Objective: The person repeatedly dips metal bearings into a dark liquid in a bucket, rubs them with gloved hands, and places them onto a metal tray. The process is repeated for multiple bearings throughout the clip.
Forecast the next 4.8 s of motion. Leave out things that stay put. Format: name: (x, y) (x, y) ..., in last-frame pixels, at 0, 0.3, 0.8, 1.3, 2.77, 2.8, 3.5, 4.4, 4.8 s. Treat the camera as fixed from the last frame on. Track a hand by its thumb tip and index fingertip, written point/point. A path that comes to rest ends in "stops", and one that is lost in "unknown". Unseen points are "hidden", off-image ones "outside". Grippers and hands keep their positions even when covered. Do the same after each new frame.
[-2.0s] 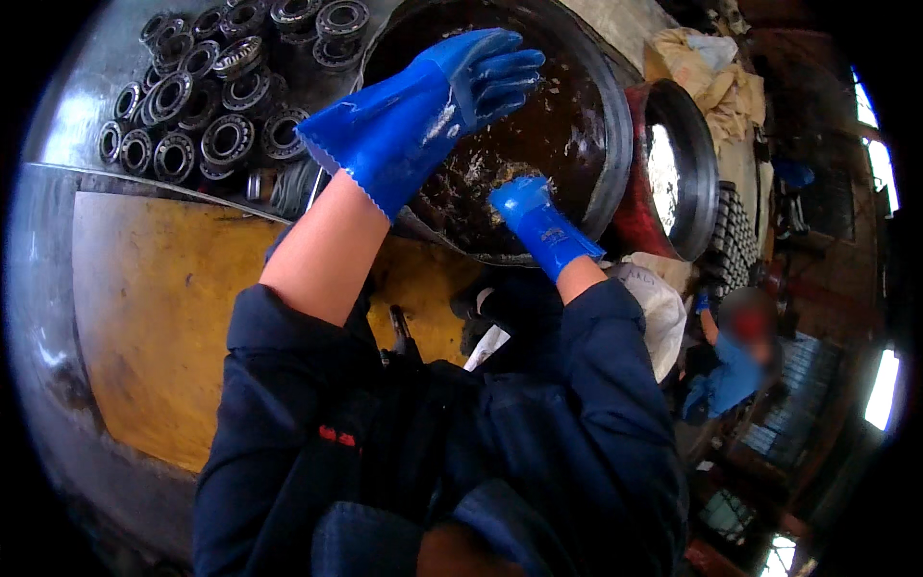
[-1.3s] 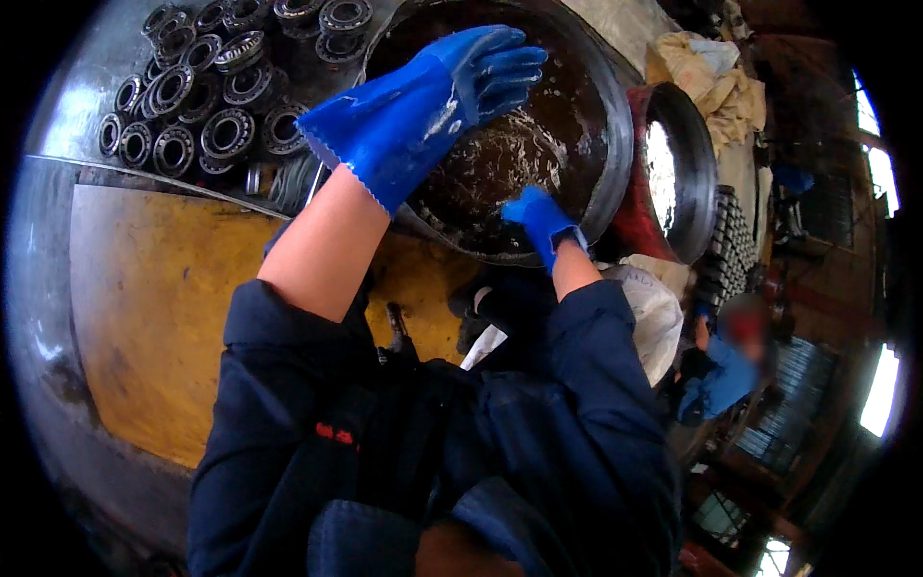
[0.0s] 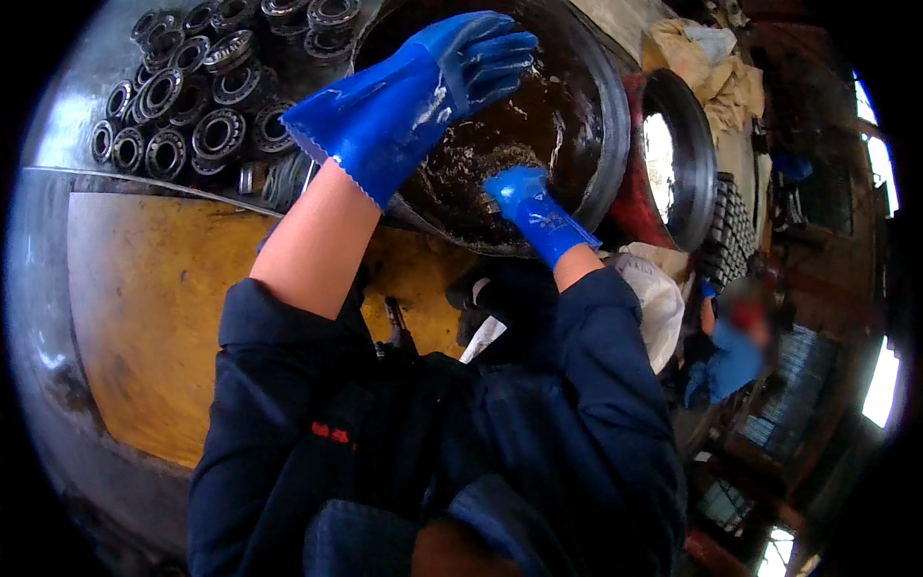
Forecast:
steel roller bearing: (503, 185) (508, 186) (509, 183) (494, 182) (530, 134) (531, 133) (513, 153) (515, 143) (504, 143)
left hand: (461, 25)/(502, 26) (483, 20)/(519, 28) (467, 25)/(513, 27) (465, 25)/(509, 27) (455, 107)/(465, 111) (458, 106)/(468, 111) (487, 85)/(518, 108) (493, 121)/(495, 101) (475, 98)/(481, 107)
right hand: (498, 205)/(497, 194) (496, 191)/(497, 180) (498, 195)/(501, 183) (488, 198)/(495, 190) (571, 161)/(562, 146) (572, 160)/(564, 145) (564, 169)/(549, 150) (586, 146)/(552, 129) (572, 146)/(553, 128)

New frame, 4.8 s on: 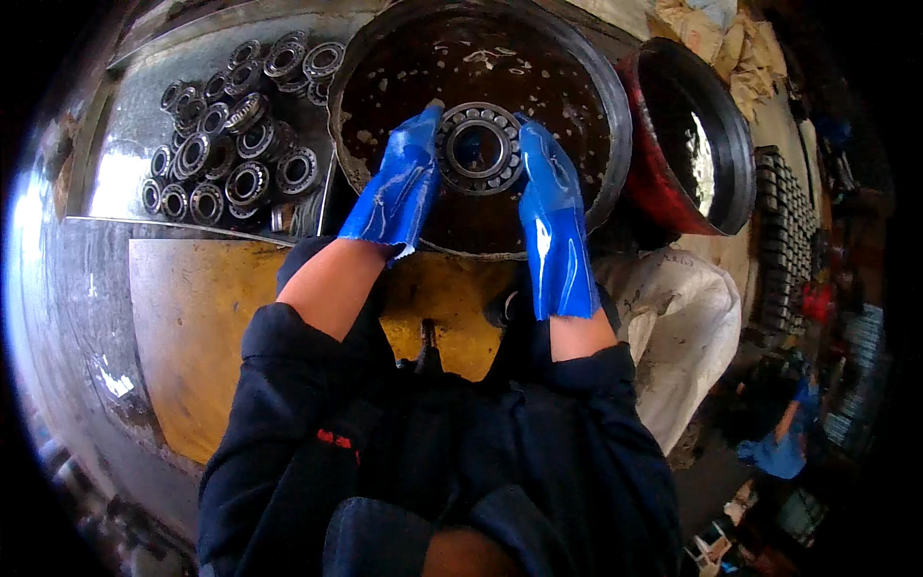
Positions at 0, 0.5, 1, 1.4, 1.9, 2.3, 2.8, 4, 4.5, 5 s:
steel roller bearing: (477, 147) (493, 144) (474, 122) (451, 118) (453, 124) (486, 181) (285, 108) hidden hidden hidden
left hand: (443, 111)/(456, 119) (457, 134)/(467, 108) (513, 136)/(502, 109) (483, 121)/(489, 105) (480, 122)/(479, 104) (482, 161)/(488, 171) (262, 135)/(278, 108) (302, 54)/(319, 46) (324, 49)/(344, 41) (327, 46)/(347, 39)
right hand: (535, 132)/(522, 120) (529, 129)/(525, 120) (535, 109)/(530, 89) (520, 104)/(513, 89) (516, 111)/(511, 95) (514, 160)/(502, 150) (506, 157)/(497, 149) (520, 77)/(511, 84) (465, 58)/(479, 50) (438, 64)/(442, 49)

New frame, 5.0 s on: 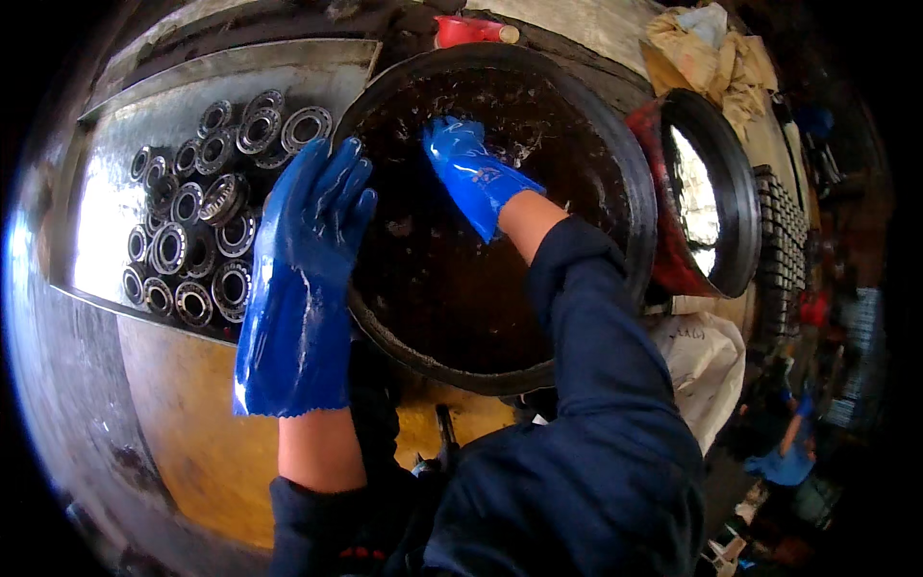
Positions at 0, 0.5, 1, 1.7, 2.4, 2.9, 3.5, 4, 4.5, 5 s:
steel roller bearing: hidden hidden (447, 168) (507, 312) (518, 329) (509, 308) (508, 309) (520, 305) stops
left hand: (301, 162)/(326, 141) (307, 159)/(329, 142) (306, 159)/(333, 137) (290, 166)/(328, 125) (312, 144)/(354, 111) (314, 143)/(357, 112) (321, 142)/(363, 113) (327, 139)/(368, 113) (325, 145)/(360, 119) (337, 141)/(373, 112)
right hand: (430, 136)/(433, 115) (455, 162)/(456, 160) (449, 194)/(453, 179) (487, 303)/(497, 295) (491, 321)/(506, 303) (491, 319)/(510, 296) (495, 311)/(509, 294) (509, 316)/(514, 303) (503, 317)/(514, 300) (505, 317)/(506, 303)

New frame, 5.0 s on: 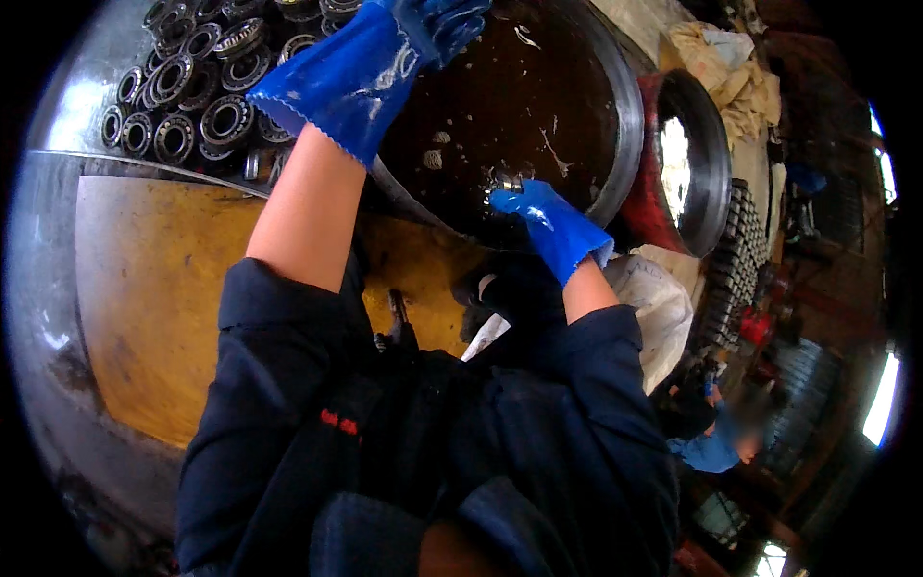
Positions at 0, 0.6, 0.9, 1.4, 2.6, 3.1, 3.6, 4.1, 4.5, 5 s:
steel roller bearing: (505, 189) (512, 189) (513, 184) (504, 182) (543, 202) (523, 201) (524, 201) (524, 210) (523, 197) (533, 201)
left hand: outside (495, 22)/(518, 24) (492, 11)/(517, 12) (471, 0)/(493, 2) outside outside outside outside outside outside
right hand: (493, 193)/(494, 187) (491, 196)/(509, 187) (494, 195)/(510, 178) (489, 186)/(505, 175) (516, 195)/(519, 193) (513, 192)/(516, 193) (512, 190)/(516, 191) (518, 195)/(518, 189) (526, 205)/(535, 202) (523, 202)/(525, 196)

